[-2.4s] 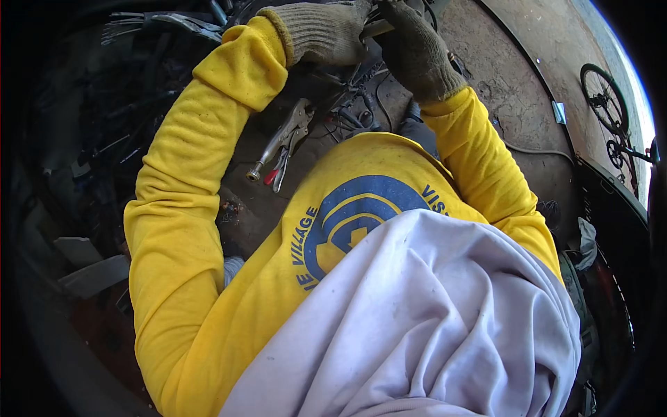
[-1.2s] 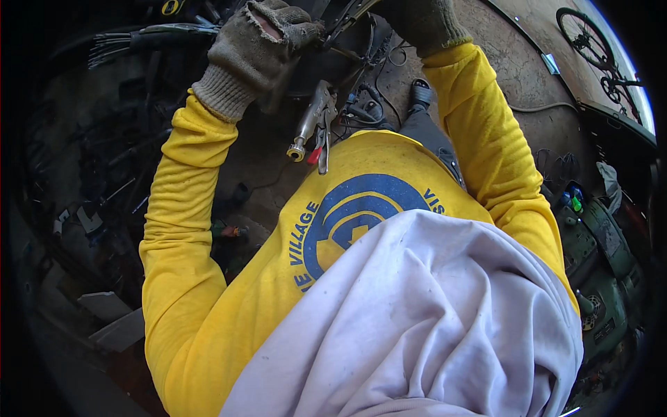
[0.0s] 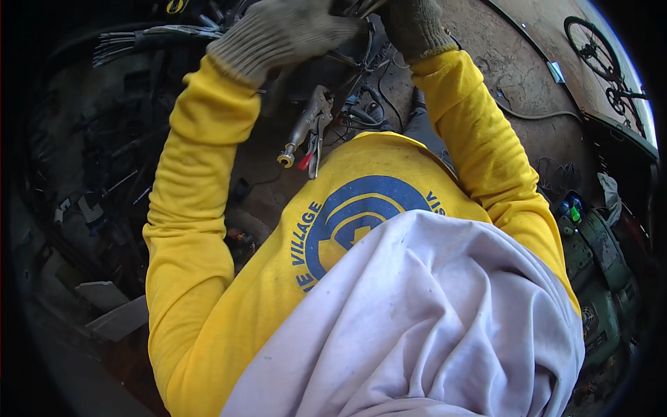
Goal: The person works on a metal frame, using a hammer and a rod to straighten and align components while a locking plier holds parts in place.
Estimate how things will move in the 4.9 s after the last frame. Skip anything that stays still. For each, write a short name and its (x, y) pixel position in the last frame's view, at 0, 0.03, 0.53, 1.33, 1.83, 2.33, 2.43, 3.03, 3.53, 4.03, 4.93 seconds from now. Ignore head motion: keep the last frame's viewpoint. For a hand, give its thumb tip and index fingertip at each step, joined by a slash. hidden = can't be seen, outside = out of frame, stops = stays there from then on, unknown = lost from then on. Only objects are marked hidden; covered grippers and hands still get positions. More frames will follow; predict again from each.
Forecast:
locking pliers with yellowish handle: (365, 6) (368, 6) outside outside outside (349, 15) (348, 17) (343, 22) (340, 27) (344, 25) (348, 24)
left hand: (354, 18)/outside (373, 10)/outside (390, 9)/outside (375, 15)/outside (381, 9)/outside (273, 56)/(299, 33) (277, 52)/(303, 30) (291, 51)/(306, 34) (274, 55)/(304, 36) (268, 53)/(306, 28) (261, 41)/(291, 13)

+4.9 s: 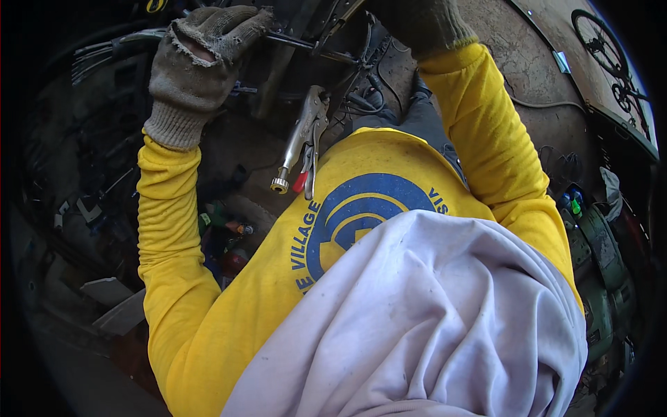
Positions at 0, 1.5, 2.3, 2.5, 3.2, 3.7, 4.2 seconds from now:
locking pliers with yellowish handle: (344, 17) (374, 41) (379, 26) (380, 21) hidden hidden outside
left hand: (246, 41)/(277, 9) (287, 61)/(315, 31) (292, 54)/(319, 30) (312, 40)/outside (408, 1)/outside unknown
right hand: outside (380, 97)/(400, 45) (472, 1)/outside (472, 5)/outside outside outside outside

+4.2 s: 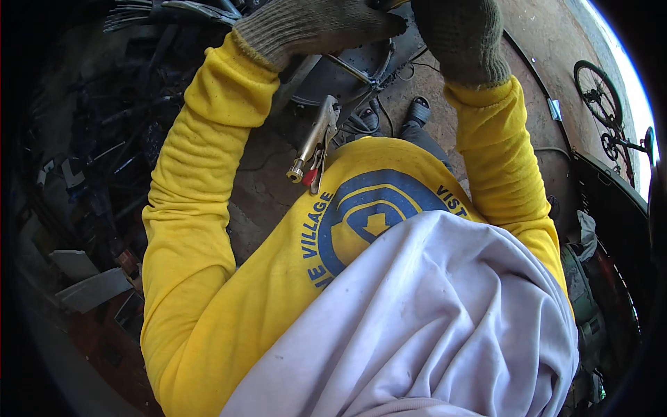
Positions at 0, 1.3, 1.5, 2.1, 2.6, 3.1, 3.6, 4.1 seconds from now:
locking pliers with yellowish handle: (392, 4) (398, 25) (401, 25) (367, 27) (363, 26) (373, 26) (391, 34) (399, 35)
left hand: (407, 22)/outside (383, 33)/(393, 15) (379, 30)/(399, 19) (299, 54)/(329, 36) (295, 53)/(333, 38) (298, 55)/(328, 43) (312, 60)/(329, 46) (312, 60)/(328, 49)
right hand: outside outside outside outside outside outside outside (463, 9)/outside

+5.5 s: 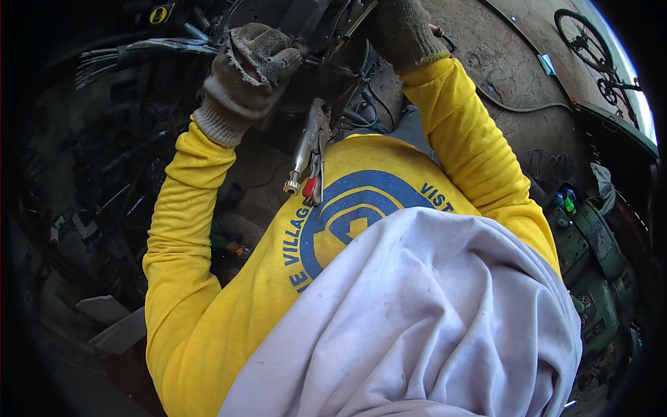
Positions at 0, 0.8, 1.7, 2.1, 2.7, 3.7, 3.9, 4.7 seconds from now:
locking pliers with yellowish handle: (352, 23) (348, 29) (378, 9) (375, 18) (371, 18) (368, 23) (370, 22) (364, 15)
left hand: (287, 66)/(300, 50) (273, 60)/(309, 32) (351, 67)/(351, 29) (296, 77)/(286, 67) (313, 54)/(300, 48) (320, 41)/(306, 59) (322, 56)/(304, 61) (230, 35)/(257, 12)

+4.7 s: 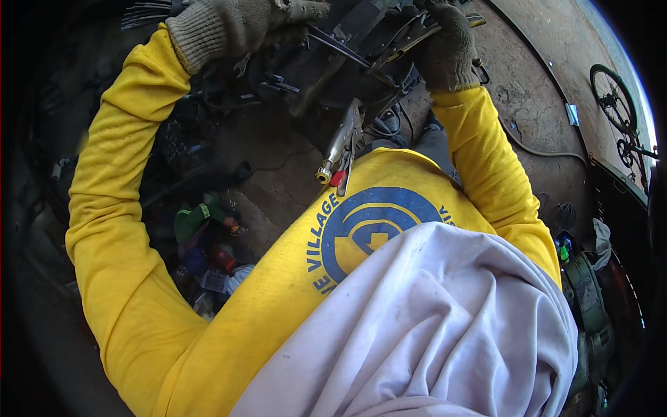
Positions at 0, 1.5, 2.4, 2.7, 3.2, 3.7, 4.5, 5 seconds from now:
locking pliers with yellowish handle: (417, 33) (423, 32) (440, 19) (433, 19) (431, 16) (427, 17) stops
left hand: (289, 19)/(320, 4) (373, 36)/(377, 17) (417, 32)/(407, 14) (415, 35)/(404, 12) (417, 33)/(407, 4) (413, 26)/(409, 0) (412, 29)/outside (415, 29)/(407, 3)
right hand: (443, 5)/outside (445, 11)/(427, 2) (455, 14)/outside outside/(440, 9) (433, 8)/outside outside (443, 7)/outside outside

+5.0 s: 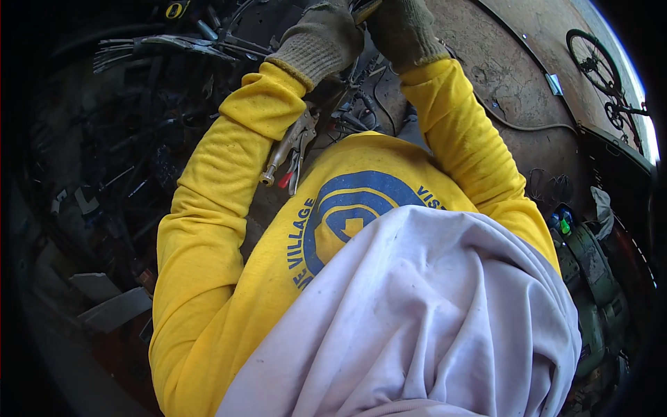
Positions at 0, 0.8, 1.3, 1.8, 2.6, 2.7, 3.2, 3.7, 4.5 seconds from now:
locking pliers with yellowish handle: (364, 9) (364, 6) (353, 17) (339, 32) stops
left hand: (360, 21)/outside (350, 24)/(337, 3) (346, 19)/outside (224, 38)/(219, 14) (270, 50)/(284, 35) (271, 51)/(282, 38) (205, 127)/(194, 86) (257, 137)/(256, 125) (259, 145)/(255, 137)
right hand: outside outside outside (522, 57)/(497, 41) (457, 137)/(453, 136) (454, 139)/(450, 139) (468, 156)/(467, 161) (461, 125)/(463, 128) outside

